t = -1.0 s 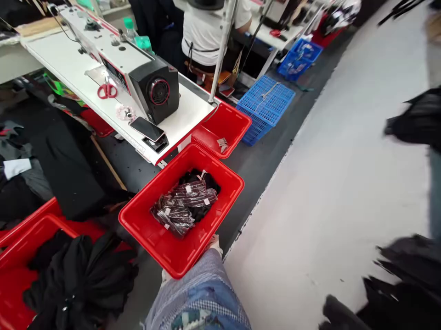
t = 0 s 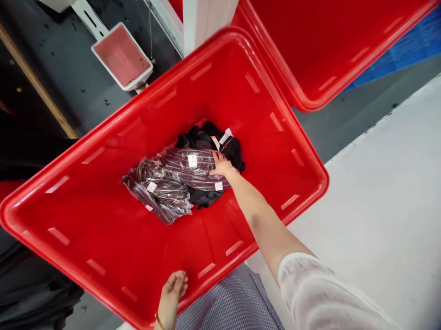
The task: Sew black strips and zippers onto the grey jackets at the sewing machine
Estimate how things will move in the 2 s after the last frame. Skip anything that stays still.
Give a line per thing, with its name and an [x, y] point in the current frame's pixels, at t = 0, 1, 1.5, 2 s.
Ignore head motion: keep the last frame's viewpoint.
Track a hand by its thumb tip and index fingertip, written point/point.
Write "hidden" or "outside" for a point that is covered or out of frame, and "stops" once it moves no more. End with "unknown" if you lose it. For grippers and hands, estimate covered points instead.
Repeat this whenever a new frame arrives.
clear plastic bag of zippers: [196, 170] [179, 188] [153, 202] [153, 202]
left hand: [184, 275]/[184, 276] [184, 260]/[185, 262] [172, 268]/[172, 266] [178, 263]/[177, 263]
right hand: [211, 172]/[213, 154] [192, 201]/[196, 198] [184, 197]/[187, 194] [209, 178]/[211, 178]

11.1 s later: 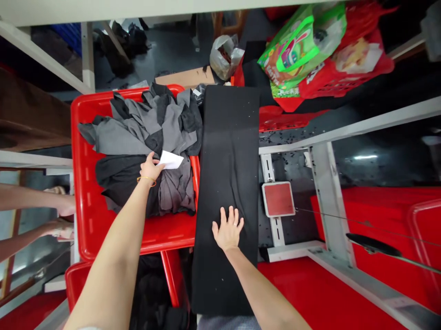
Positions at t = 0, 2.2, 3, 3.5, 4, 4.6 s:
bundle of grey and black fabric pieces: [146, 126] [150, 224] [156, 222] [165, 204] stops
blue-grey fabric tie strip with white paper tag: [170, 160] [152, 283] [142, 286] hidden hidden hidden
left hand: [162, 164]/[155, 154] [164, 300]/[168, 311] [100, 292]/[94, 289] unknown

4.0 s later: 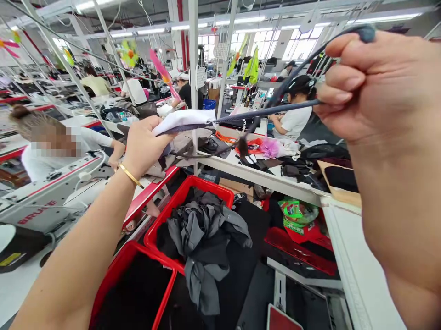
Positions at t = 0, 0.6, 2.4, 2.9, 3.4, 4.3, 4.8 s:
bundle of grey and black fabric pieces: [203, 240] [203, 240] [203, 240] [202, 236] [203, 214] [206, 223] [206, 223]
blue-grey fabric tie strip with white paper tag: [231, 119] [191, 153] [214, 197] [237, 254] [231, 235] [210, 324] [214, 314]
left hand: [174, 133]/[169, 138] [133, 171]/[127, 179] unknown
right hand: [330, 63]/[331, 54] [309, 56]/[302, 59] [258, 152]/[250, 159] [226, 283]/[227, 266] [219, 204]/[221, 204] outside unknown

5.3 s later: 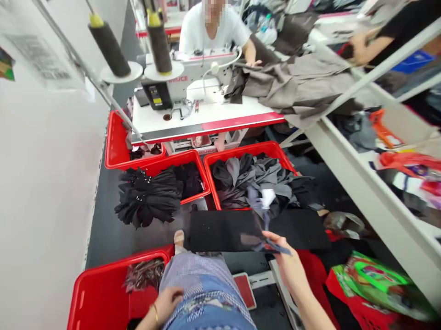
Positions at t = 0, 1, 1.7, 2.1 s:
blue-grey fabric tie strip with white paper tag: [265, 220] outside outside outside
right hand: [279, 231]/[263, 230] outside outside outside

